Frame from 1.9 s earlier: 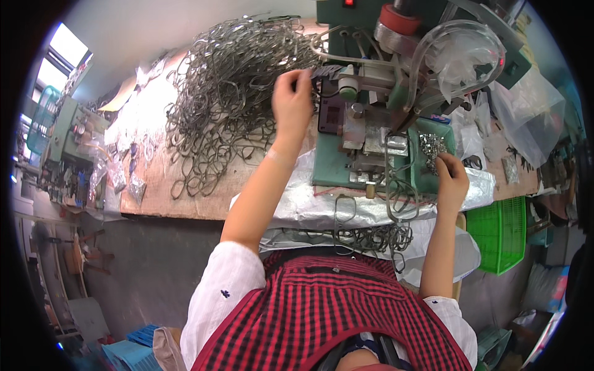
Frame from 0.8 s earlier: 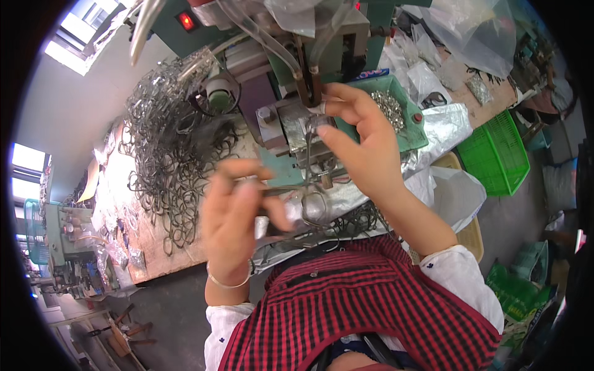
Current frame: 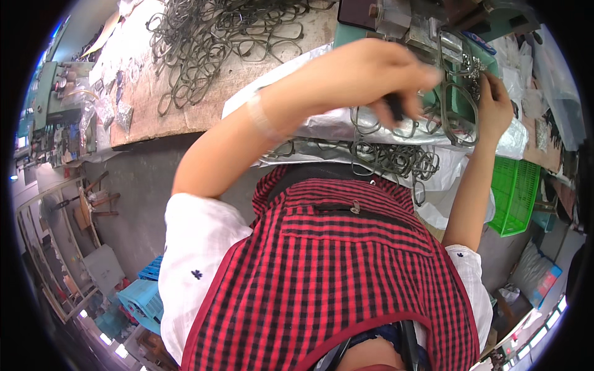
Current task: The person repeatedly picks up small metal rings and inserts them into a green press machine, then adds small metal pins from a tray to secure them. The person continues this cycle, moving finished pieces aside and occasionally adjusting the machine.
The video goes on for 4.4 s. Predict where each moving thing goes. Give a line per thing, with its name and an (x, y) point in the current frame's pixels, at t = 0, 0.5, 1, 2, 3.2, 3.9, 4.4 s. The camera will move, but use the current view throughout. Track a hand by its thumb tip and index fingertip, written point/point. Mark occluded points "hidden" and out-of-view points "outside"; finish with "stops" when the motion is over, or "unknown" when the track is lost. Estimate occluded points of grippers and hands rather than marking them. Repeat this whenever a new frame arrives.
dark eyeglass frame: hidden (320, 156) (333, 158) (440, 84) (449, 99) stops
dark eyeglass frame: hidden hidden hidden hidden hidden (311, 52) (445, 47)
left hand: (419, 89)/(411, 96) (270, 151)/(268, 146) (309, 139)/(311, 127) (441, 62)/(446, 89) (242, 46)/(240, 43) (313, 56)/(312, 49) (423, 47)/(430, 46)
right hand: (483, 80)/(485, 75) (474, 71)/(476, 65) (488, 98)/(491, 89) (491, 84)/(498, 75) (485, 94)/(488, 90) (453, 32)/(466, 17) (462, 50)/(469, 23)

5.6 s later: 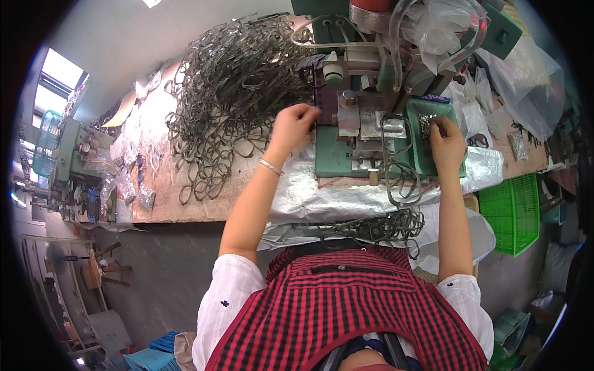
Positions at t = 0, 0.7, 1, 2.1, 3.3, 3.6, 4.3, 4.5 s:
dark eyeglass frame: hidden (267, 137) (298, 85) (397, 163) (396, 171) (396, 171) hidden hidden
dark eyeglass frame: hidden hidden hidden hidden hidden (250, 138) (392, 168) (400, 170)
left hand: (315, 117)/(310, 113) (265, 137)/(259, 134) (278, 100)/(270, 85) (367, 169)/(373, 161) (244, 144)/(241, 131) (243, 129)/(244, 126) (388, 144)/(402, 162) (392, 146)/(407, 163)
right hand: (436, 127)/(436, 124) (399, 115)/(400, 106) (394, 112)/(405, 91) (435, 133)/(440, 132) (398, 114)/(404, 96) (390, 112)/(403, 88) (435, 135)/(438, 132) (439, 127)/(439, 123)

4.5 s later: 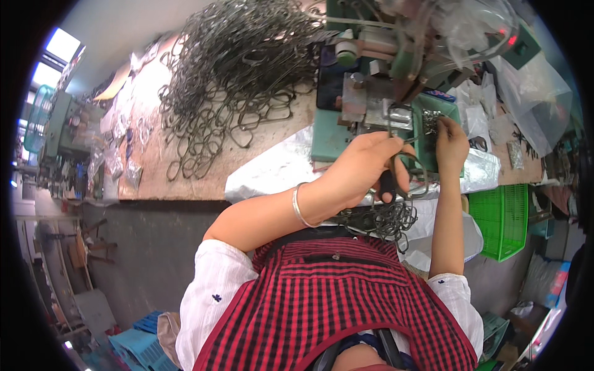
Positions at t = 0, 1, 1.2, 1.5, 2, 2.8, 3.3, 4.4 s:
dark eyeglass frame: hidden (268, 106) (266, 106) (286, 86) (383, 165) (408, 155) stops
small metal pin: hidden hidden hidden hidden hidden hidden (448, 133) (394, 96)
left hand: (398, 137)/(411, 155) (276, 121)/(277, 115) (267, 119)/(267, 116) (281, 89)/(278, 75) (391, 141)/(400, 156) (325, 110)/(308, 86) (327, 108)/(306, 80) (334, 33)/(338, 22)
right hand: (442, 124)/(442, 120) (451, 152)/(452, 144) (416, 115)/(421, 98) (403, 103)/(417, 79) (424, 125)/(429, 112) (433, 129)/(439, 126) (445, 132)/(447, 130) (396, 100)/(410, 81)

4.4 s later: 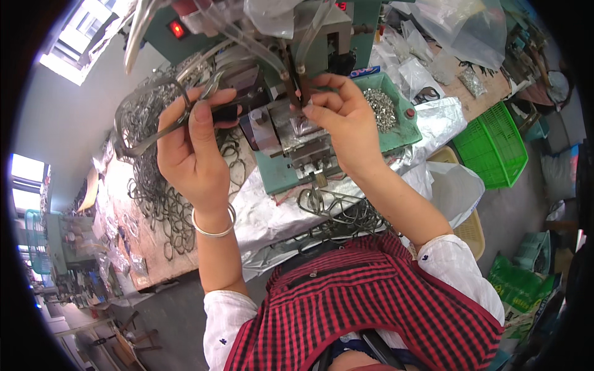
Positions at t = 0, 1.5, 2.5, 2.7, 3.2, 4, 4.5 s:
dark eyeglass frame: (181, 104) (305, 199) (335, 173) (335, 173) (335, 173) (335, 173) hidden
dark eyeglass frame: hidden hidden hidden hidden (187, 206) (252, 164) (352, 156)
left hand: (194, 106)/(199, 89) (282, 162)/(301, 158) (204, 214)/(198, 205) (160, 226)/(157, 220) (183, 207)/(181, 201) (266, 163)/(260, 161) (322, 171)/(324, 171)
right hand: (305, 111)/(311, 84) (333, 124)/(326, 86) (397, 113)/(396, 108) (386, 106)/(385, 100) (383, 123)/(380, 116) (340, 117)/(336, 89) (381, 101)/(381, 97)

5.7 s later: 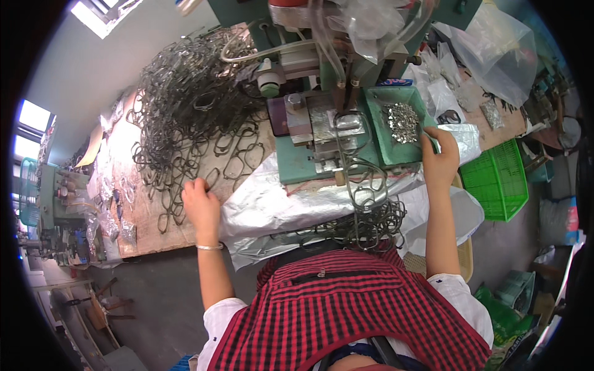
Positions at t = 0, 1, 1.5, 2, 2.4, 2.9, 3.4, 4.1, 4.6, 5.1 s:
dark eyeglass frame: (202, 184) (258, 153) (253, 56) (366, 164) (362, 163) (359, 169) (359, 169) (359, 169) hidden hidden
dark eyeglass frame: hidden hidden hidden hidden hidden (188, 202) (201, 181) (200, 85) (359, 163) (360, 168)
small metal pin: hidden (407, 107) (337, 104) hidden hidden hidden hidden hidden hidden hidden
left hand: (208, 191)/(206, 186) (268, 173)/(259, 164) (234, 72)/(225, 60) (339, 172)/(344, 169) (345, 173)/(352, 170) (178, 208)/(169, 196) (212, 176)/(206, 174) (236, 90)/(228, 73) (344, 147)/(361, 156) (303, 164)/(301, 154)
right hand: (419, 133)/(426, 124) (410, 108)/(408, 104) (339, 109)/(354, 80) (400, 113)/(405, 90) (401, 129)/(406, 122) (405, 103)/(406, 98) (422, 140)/(421, 133) (347, 105)/(356, 75) (409, 122)/(413, 111) (404, 121)/(408, 119)

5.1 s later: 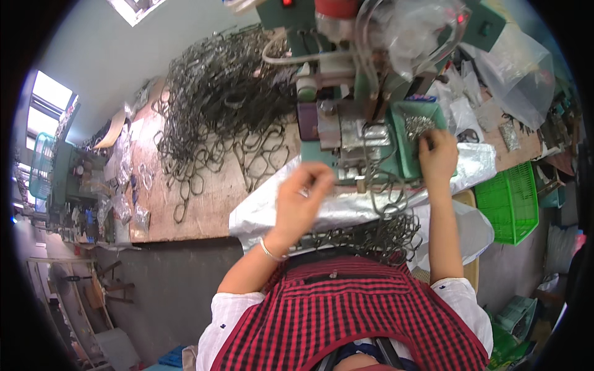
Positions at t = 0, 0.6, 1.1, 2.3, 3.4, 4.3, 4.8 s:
dark eyeglass frame: hidden hidden (253, 167) (381, 177) (379, 179) (379, 179) hidden
dark eyeglass frame: hidden hidden hidden hidden hidden (272, 101) (297, 71)
small metal pin: hidden hidden hidden hidden (419, 120) (367, 113) (365, 109)
left hand: (327, 170)/(326, 161) (287, 124)/(283, 120) (246, 182)/(246, 175) (361, 180)/(369, 175) (278, 134)/(268, 126) (221, 106)/(238, 96) (251, 68)/(266, 65)
right hand: (424, 137)/(428, 135) (423, 121)/(424, 118) (395, 119)/(394, 109) (421, 126)/(428, 103) (423, 124)/(424, 121) (370, 119)/(382, 92) (370, 119)/(383, 101)

